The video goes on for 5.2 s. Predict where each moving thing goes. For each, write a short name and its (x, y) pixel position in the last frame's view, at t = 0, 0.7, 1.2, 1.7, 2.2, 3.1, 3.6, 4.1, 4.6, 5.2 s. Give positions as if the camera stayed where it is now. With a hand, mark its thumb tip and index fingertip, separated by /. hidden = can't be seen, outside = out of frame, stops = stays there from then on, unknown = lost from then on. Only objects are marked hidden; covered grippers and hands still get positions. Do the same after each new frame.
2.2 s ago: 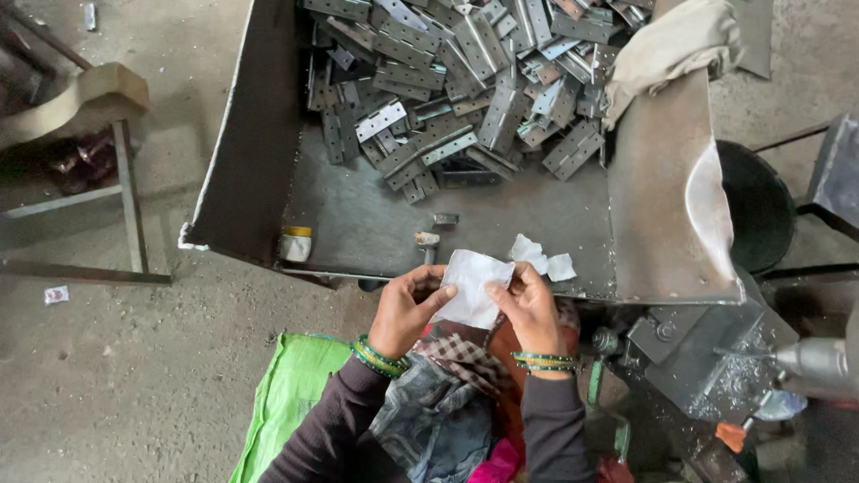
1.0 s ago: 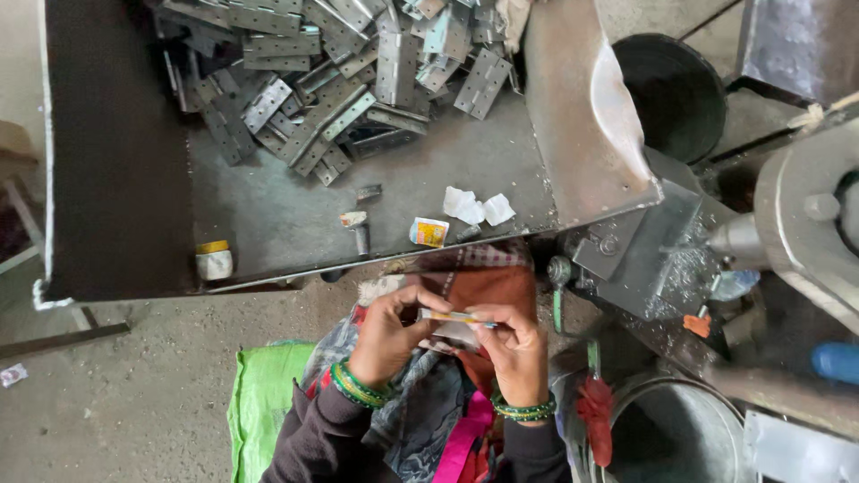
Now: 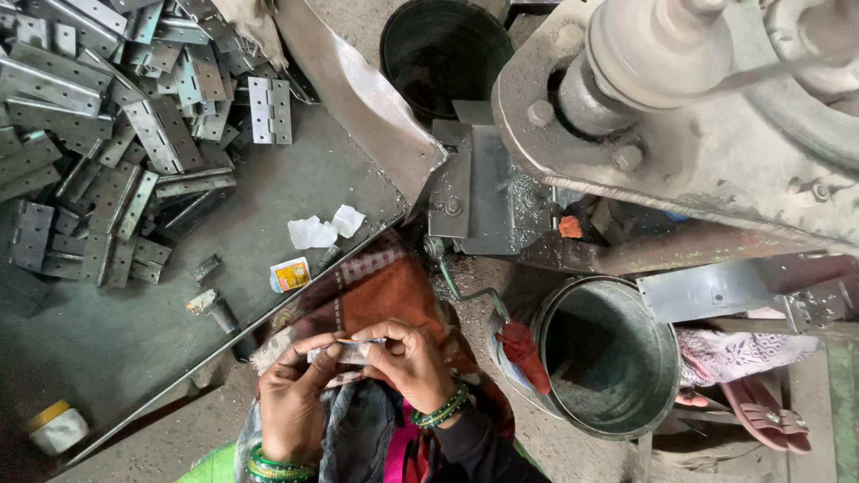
white and blue paper wrapper: (344, 352) (356, 347) (368, 406) (399, 397) (395, 355) (569, 275) hidden hidden hidden hidden
left hand: (330, 353)/(334, 340) (340, 361)/(346, 339) (349, 406)/(356, 386) (393, 394)/(397, 383) (381, 370)/(390, 350) (432, 332)/(435, 317) (417, 323)/(419, 313) (441, 324)/(442, 316) (432, 316)/(437, 308) (420, 313)/(423, 307)
right hand: (366, 348)/(358, 340) (364, 358)/(363, 346) (388, 384)/(377, 364) (411, 385)/(407, 381) (404, 359)/(401, 349) (573, 274)/(571, 272) (564, 175)/(573, 172) (597, 173)/(612, 172) (607, 163)/(629, 164) (606, 183)/(642, 175)

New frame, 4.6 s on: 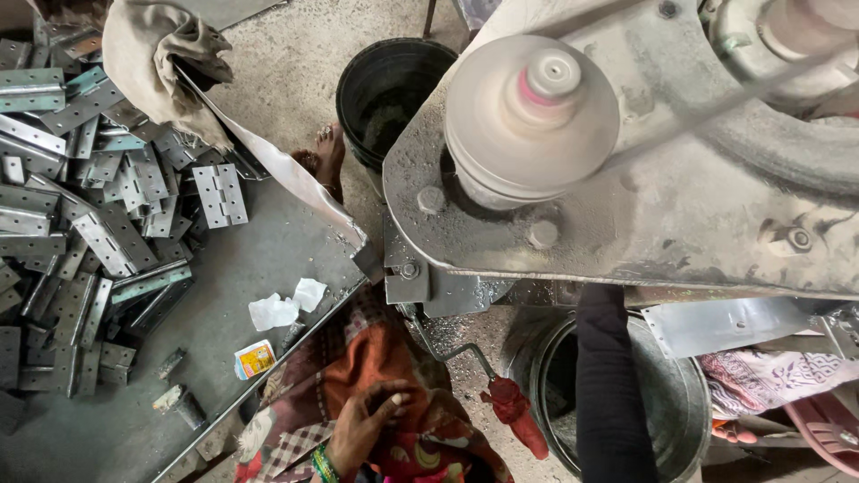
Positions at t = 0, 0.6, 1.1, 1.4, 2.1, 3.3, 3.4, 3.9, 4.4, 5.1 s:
left hand: (402, 396)/(410, 382) (390, 393)/(397, 381) (387, 388)/(394, 375) (385, 388)/(393, 374) (599, 287)/(602, 272) (429, 387)/(436, 376) (424, 380)/(431, 367) (402, 352)/(414, 344) stops
right hand: (582, 197)/(610, 193) (584, 220)/(626, 207) (550, 239)/(587, 218) (541, 220)/(577, 198) (567, 242)/(601, 216) (537, 245)/(565, 220) (540, 244)/(568, 219) (527, 219)/(555, 192) (517, 216)/(544, 189) (517, 220)/(540, 195)

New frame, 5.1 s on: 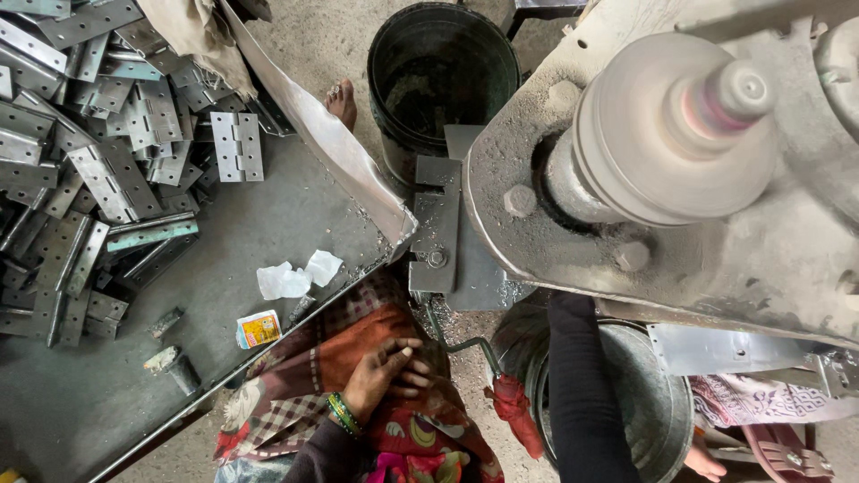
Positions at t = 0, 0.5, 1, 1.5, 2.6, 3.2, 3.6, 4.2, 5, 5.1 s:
yellow and white paper wrapper: (259, 329) (259, 329) (259, 329) (259, 329) (251, 330) (213, 480) (297, 469) outside outside outside
left hand: (410, 346)/(423, 340) (412, 345)/(425, 339) (405, 372)/(413, 353) outside/(290, 435) outside/(63, 478) outside/(125, 469) outside outside outside outside
right hand: (551, 227)/(578, 205) (569, 234)/(602, 210) (526, 272)/(549, 238) (375, 449)/(368, 403) (233, 348)/(217, 318) outside outside outside outside outside

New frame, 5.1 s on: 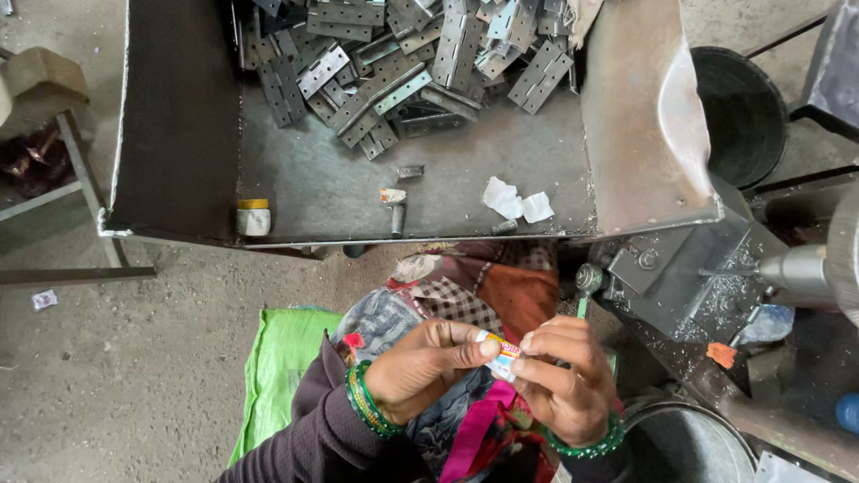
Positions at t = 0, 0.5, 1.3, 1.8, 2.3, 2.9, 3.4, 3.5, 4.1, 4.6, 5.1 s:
yellow and white paper wrapper: (501, 354) (497, 349) (491, 325) (478, 337) (443, 329) (384, 258) (359, 227) (358, 223) (422, 251) (455, 294) (458, 296)
grey tape finger cap: (505, 227) (505, 227) (505, 227) (505, 227) (505, 227) (505, 227) (502, 222) (505, 215) (528, 270) (516, 280) (505, 286)
left hand: (486, 349)/(500, 354) (481, 341)/(499, 350) (485, 334)/(502, 344) (488, 368)/(482, 345) (445, 352)/(446, 344) (396, 277)/(407, 280) (374, 246)/(380, 253) (375, 243)/(385, 248) (442, 270)/(448, 264) (467, 295)/(469, 289) (472, 300)/(472, 291)
right hand: (501, 366)/(519, 359) (502, 368)/(507, 364) (499, 338)/(515, 336) (491, 348)/(503, 342) (457, 343)/(466, 341) (461, 241)/(465, 236) (505, 226)/(496, 207) (502, 224)/(496, 206) (515, 280)/(523, 258) (510, 295)/(536, 263) (498, 301)/(518, 273)

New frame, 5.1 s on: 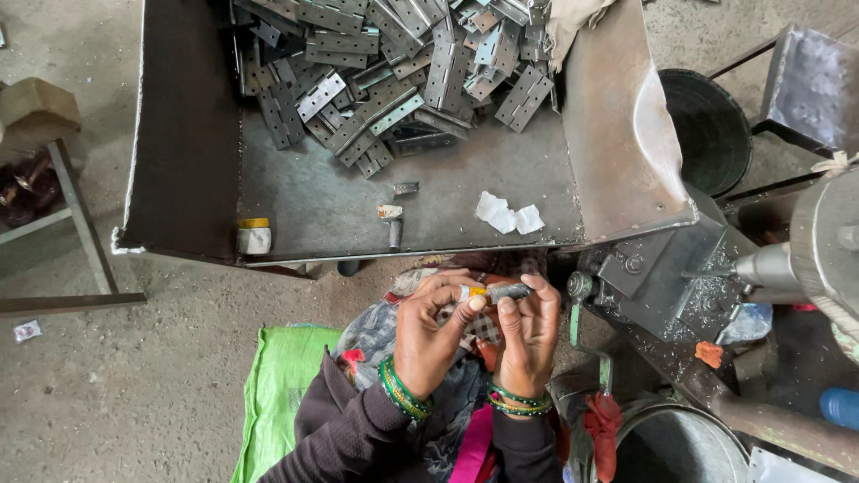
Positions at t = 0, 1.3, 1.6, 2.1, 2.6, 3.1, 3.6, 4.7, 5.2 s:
grey tape finger cap: (509, 291) (490, 279) (492, 285) (490, 294) (463, 284) hidden hidden (382, 250) (396, 251)
left hand: (481, 303)/(480, 295) (436, 267)/(487, 268) (449, 281)/(489, 267) (468, 304)/(491, 298) (441, 271)/(463, 273) (345, 242)/(332, 226) (340, 239)/(331, 222) (345, 231)/(391, 246) (397, 254)/(411, 247)
right hand: (504, 303)/(522, 277) (492, 289)/(503, 265) (495, 294)/(501, 269) (500, 306)/(503, 281) (479, 317)/(500, 295) (465, 315)/(470, 302) (447, 299)/(447, 290) (460, 323)/(458, 314) (461, 322)/(459, 311)

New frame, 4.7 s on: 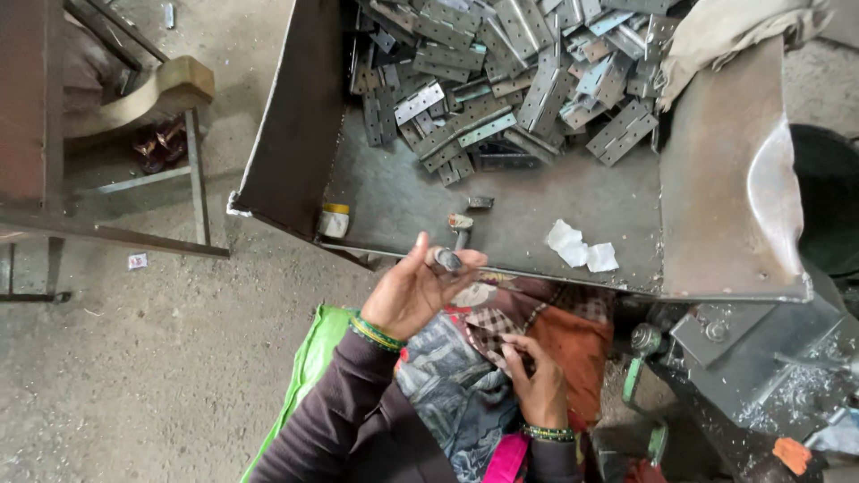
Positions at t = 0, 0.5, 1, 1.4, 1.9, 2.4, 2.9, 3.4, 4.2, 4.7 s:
grey tape finger cap: (448, 260) (462, 263) (470, 264) (460, 256) (449, 248) (438, 240) (451, 241) (468, 248) (488, 263) (500, 292)
small white paper scrap with yellow print: (574, 252) (574, 252) (574, 252) (574, 252) (574, 252) (574, 252) (572, 257) (531, 292) (506, 332) (519, 366)
left hand: (418, 235)/(459, 259) (463, 268)/(478, 263) (465, 268)/(477, 269) (442, 242)/(428, 249) (428, 245)/(413, 233) (450, 268)/(433, 242) (459, 270)/(451, 244) (470, 268)/(476, 251) (503, 336)/(498, 259) (513, 364)/(514, 292)
right hand: (509, 350)/(508, 340) (510, 348)/(510, 337) (512, 341)/(511, 333) (510, 341)/(511, 335) (508, 334)/(510, 329) (587, 266)/(595, 254) (568, 253)/(583, 237) (536, 291)/(544, 288) (524, 360)/(525, 349) (530, 378)/(537, 356)

